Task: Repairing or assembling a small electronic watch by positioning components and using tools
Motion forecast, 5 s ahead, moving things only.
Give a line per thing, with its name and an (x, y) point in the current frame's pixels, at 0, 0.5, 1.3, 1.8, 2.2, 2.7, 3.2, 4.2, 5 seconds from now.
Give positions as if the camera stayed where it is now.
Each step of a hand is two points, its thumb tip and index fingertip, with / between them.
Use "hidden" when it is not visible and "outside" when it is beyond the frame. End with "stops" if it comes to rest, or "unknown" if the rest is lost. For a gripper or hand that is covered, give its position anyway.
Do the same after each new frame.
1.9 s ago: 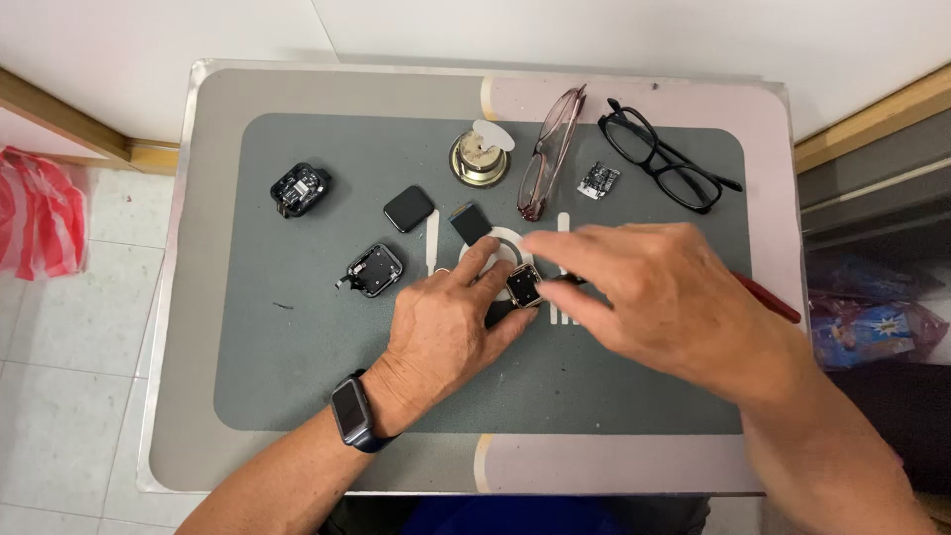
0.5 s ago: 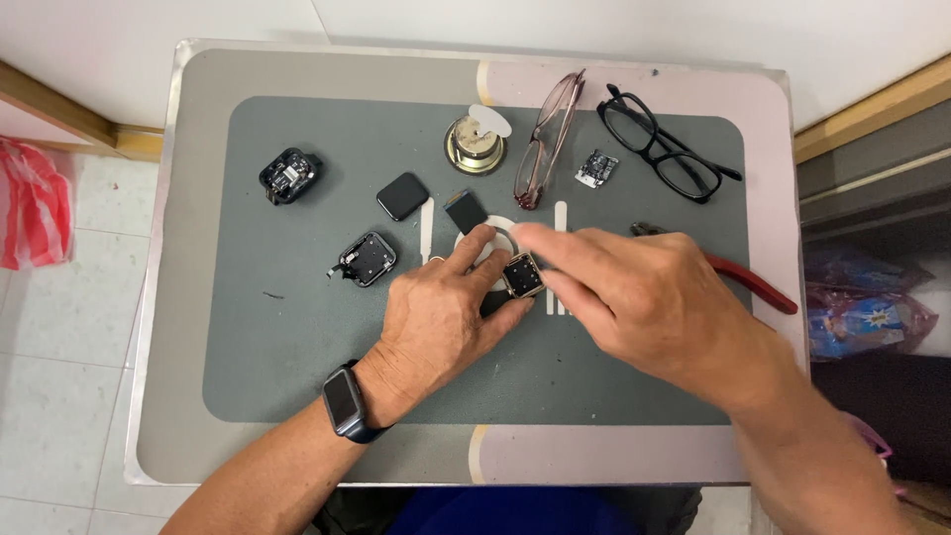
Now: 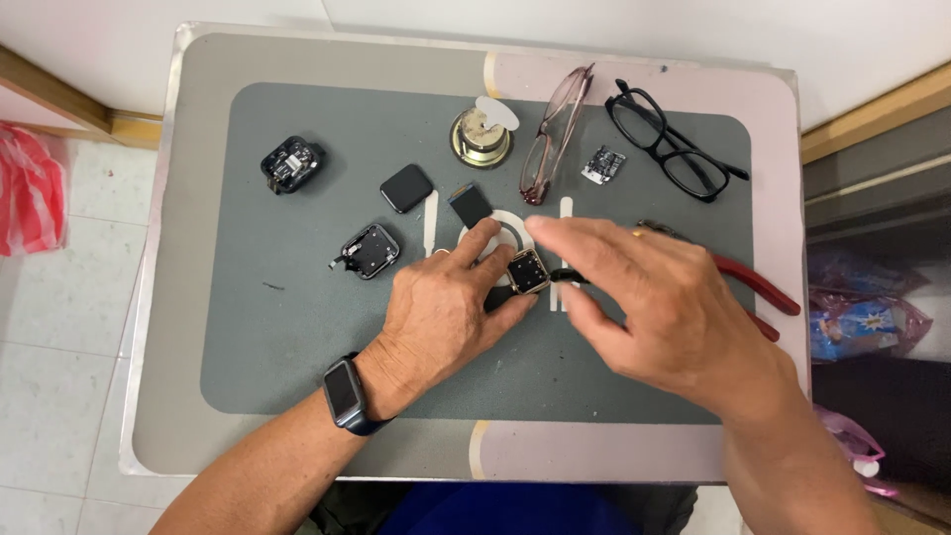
black precision screwdriver: (572, 276) (589, 277) (606, 295) (573, 290) (585, 281) (597, 311) (588, 289) (590, 284) (575, 286)
left hand: (527, 297)/(508, 250) (527, 298)/(509, 251) (529, 298)/(511, 262) stops
right hand: (574, 278)/(539, 224) (560, 250)/(558, 235) (572, 263)/(559, 245) (559, 300)/(544, 257) (573, 266)/(566, 245) (584, 286)/(534, 261) (568, 263)/(556, 243) (570, 261)/(564, 243) (586, 272)/(546, 242)

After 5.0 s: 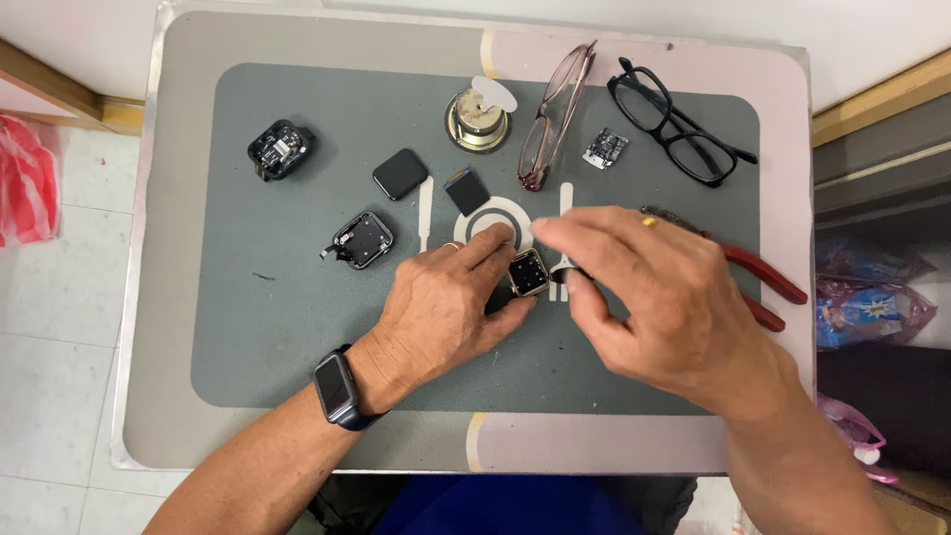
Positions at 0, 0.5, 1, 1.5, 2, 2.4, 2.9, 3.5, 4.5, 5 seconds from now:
black precision screwdriver: (574, 275) (601, 288) (586, 271) (591, 274) (578, 272) (575, 274) (597, 280) (608, 305) (550, 286) (576, 276)
right hand: (586, 260)/(544, 230) (558, 258)/(550, 240) (591, 261)/(552, 219) (556, 247)/(556, 234) (588, 258)/(551, 213) (588, 259)/(547, 225) (556, 254)/(557, 240) (570, 261)/(541, 238) (571, 281)/(523, 260) (574, 262)/(545, 237)

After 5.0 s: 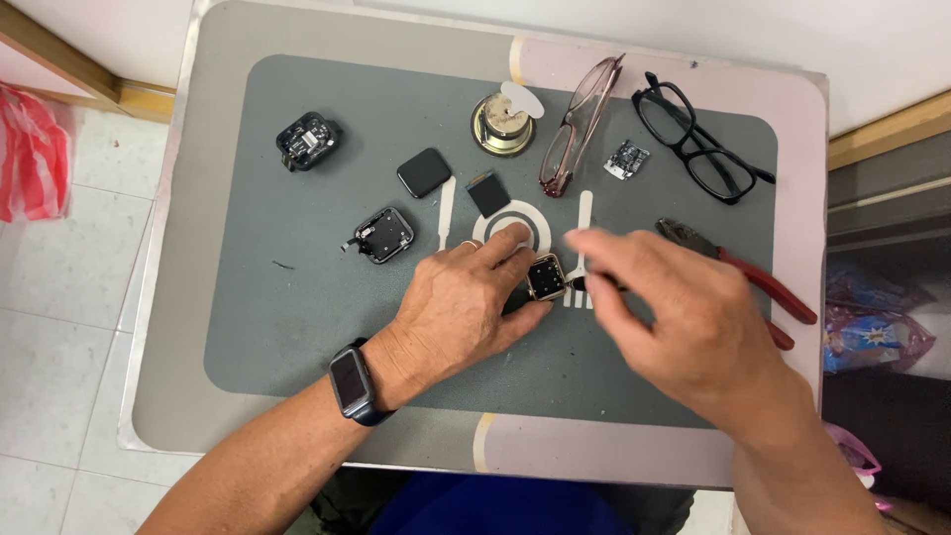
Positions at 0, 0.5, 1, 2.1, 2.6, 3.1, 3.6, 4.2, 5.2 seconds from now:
black precision screwdriver: (602, 281) (614, 281) (595, 285) (625, 281) (608, 283) (619, 280) (630, 276) (643, 273) (676, 270)
left hand: (543, 305)/(531, 257) (543, 302)/(534, 255) (545, 301)/(535, 258) (545, 304)/(533, 255) (546, 302)/(533, 255) (546, 304)/(531, 258) (547, 301)/(529, 258) (544, 305)/(535, 259) (500, 226)/(498, 214)
right hand: (599, 267)/(574, 240) (580, 275)/(586, 227) (610, 277)/(575, 242) (594, 261)/(593, 227) (593, 274)/(580, 222) (606, 267)/(594, 211) (593, 271)/(606, 204) (625, 266)/(626, 206) (648, 230)/(678, 186)

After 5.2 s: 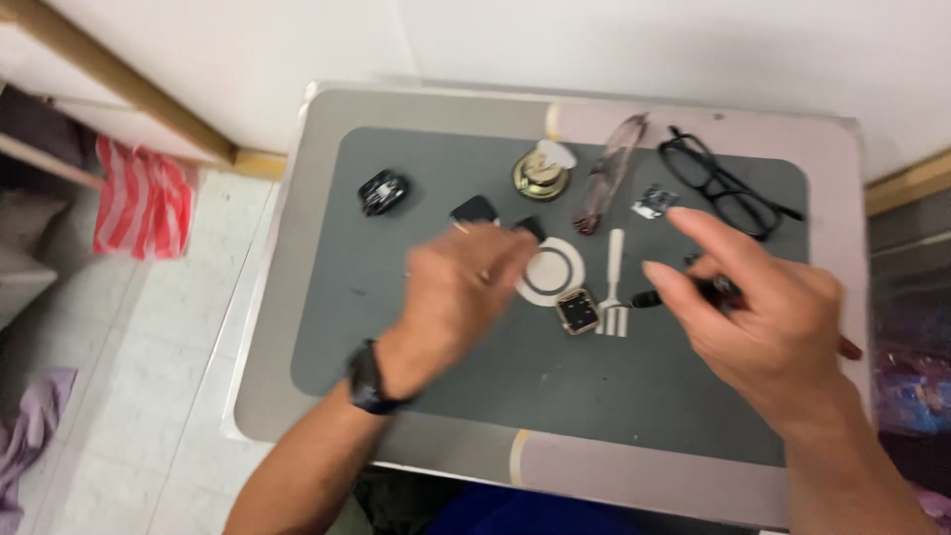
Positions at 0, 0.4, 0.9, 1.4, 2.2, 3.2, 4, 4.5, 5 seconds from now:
black precision screwdriver: (687, 293) (714, 280) (699, 282) (709, 287) (603, 175) (550, 191) (614, 187) (704, 240) (702, 241)
left hand: (531, 255)/(529, 246) (547, 163)/(544, 177) (536, 145)/(524, 158) (520, 157)/(483, 196) (517, 184)/(504, 207) (521, 194)/(518, 171) (527, 175)/(530, 177) (527, 165)/(536, 149) (519, 165)/(529, 157)
right hand: (661, 258)/(682, 220) (680, 248)/(690, 212) (663, 271)/(671, 214) (669, 268)/(677, 222) (596, 165)/(609, 121) (550, 201)/(550, 183) (612, 183)/(617, 169) (705, 232)/(721, 226) (702, 233)/(718, 228)

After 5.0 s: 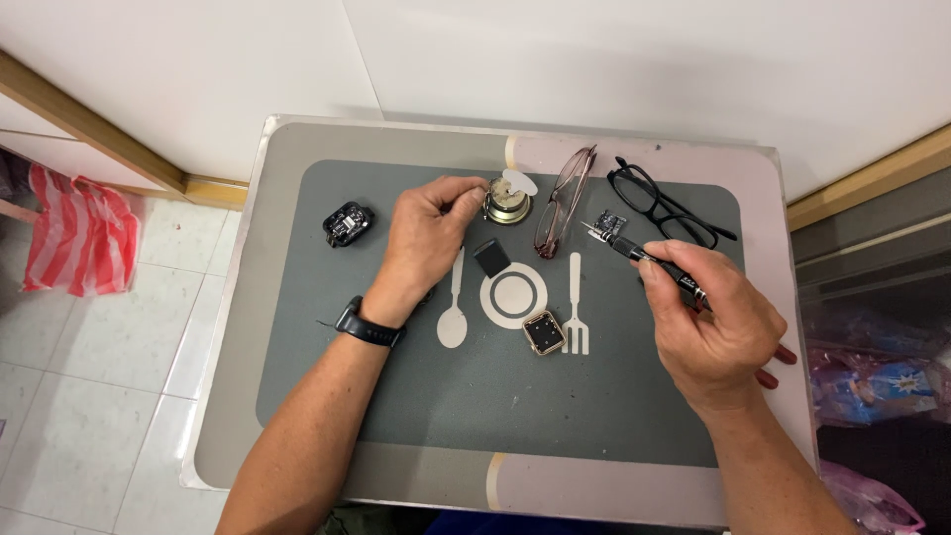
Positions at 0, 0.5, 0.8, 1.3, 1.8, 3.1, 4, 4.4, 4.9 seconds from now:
black precision screwdriver: (651, 262) (647, 262) (650, 262) (653, 260) (700, 346) hidden (573, 331) (574, 328) hidden
left hand: (481, 193)/(491, 185) (486, 196)/(493, 189) (486, 191)/(492, 191) (502, 196)/(498, 195) (489, 180)/(497, 180) (544, 369)/(547, 309) (534, 370)/(541, 302) (534, 372)/(541, 300) (534, 369)/(535, 315)
right hand: (651, 255)/(663, 250) (645, 256)/(662, 247) (650, 254)/(669, 247) (654, 253)/(672, 248) (655, 327)/(658, 306) outside (569, 317)/(572, 299) (567, 318)/(570, 299) (566, 316)/(530, 296)

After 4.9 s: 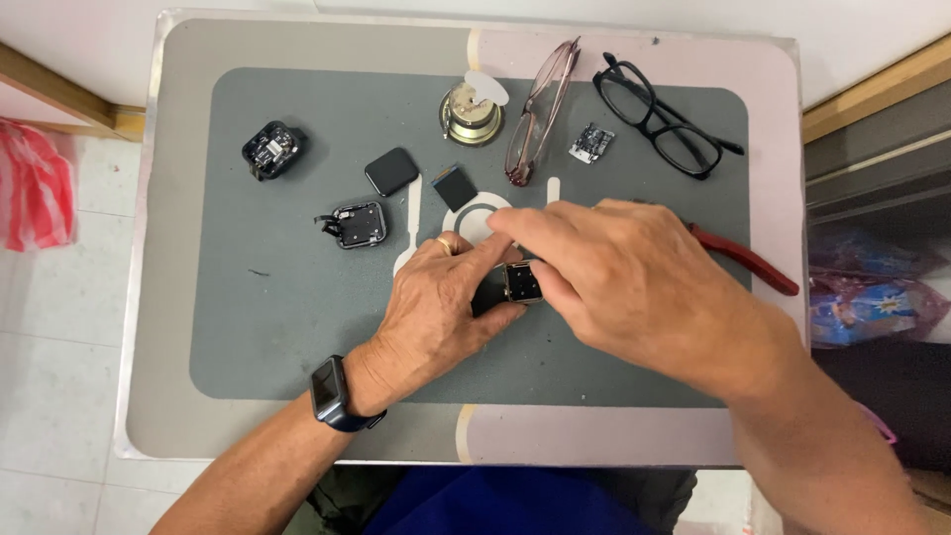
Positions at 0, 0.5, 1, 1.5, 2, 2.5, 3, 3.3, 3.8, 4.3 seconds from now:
gold-rimmed square watch case: (523, 281) (517, 267) (516, 261) stops
left hand: (516, 312)/(516, 250) (510, 297)/(507, 215) (510, 286)/(500, 227) (510, 287)/(504, 207) (511, 285)/(494, 241) (512, 286)/(502, 211) (510, 286)/(502, 219) (510, 288)/(504, 212) (508, 288)/(494, 237) (507, 286)/(505, 216)
right hand: (552, 250)/(507, 227) (511, 210)/(561, 233) (534, 241)/(482, 221) (511, 223)/(523, 232) (551, 243)/(480, 217) (515, 211)/(558, 238) (552, 220)/(497, 203) (540, 206)/(496, 191) (505, 232)/(472, 211) (543, 245)/(489, 196)

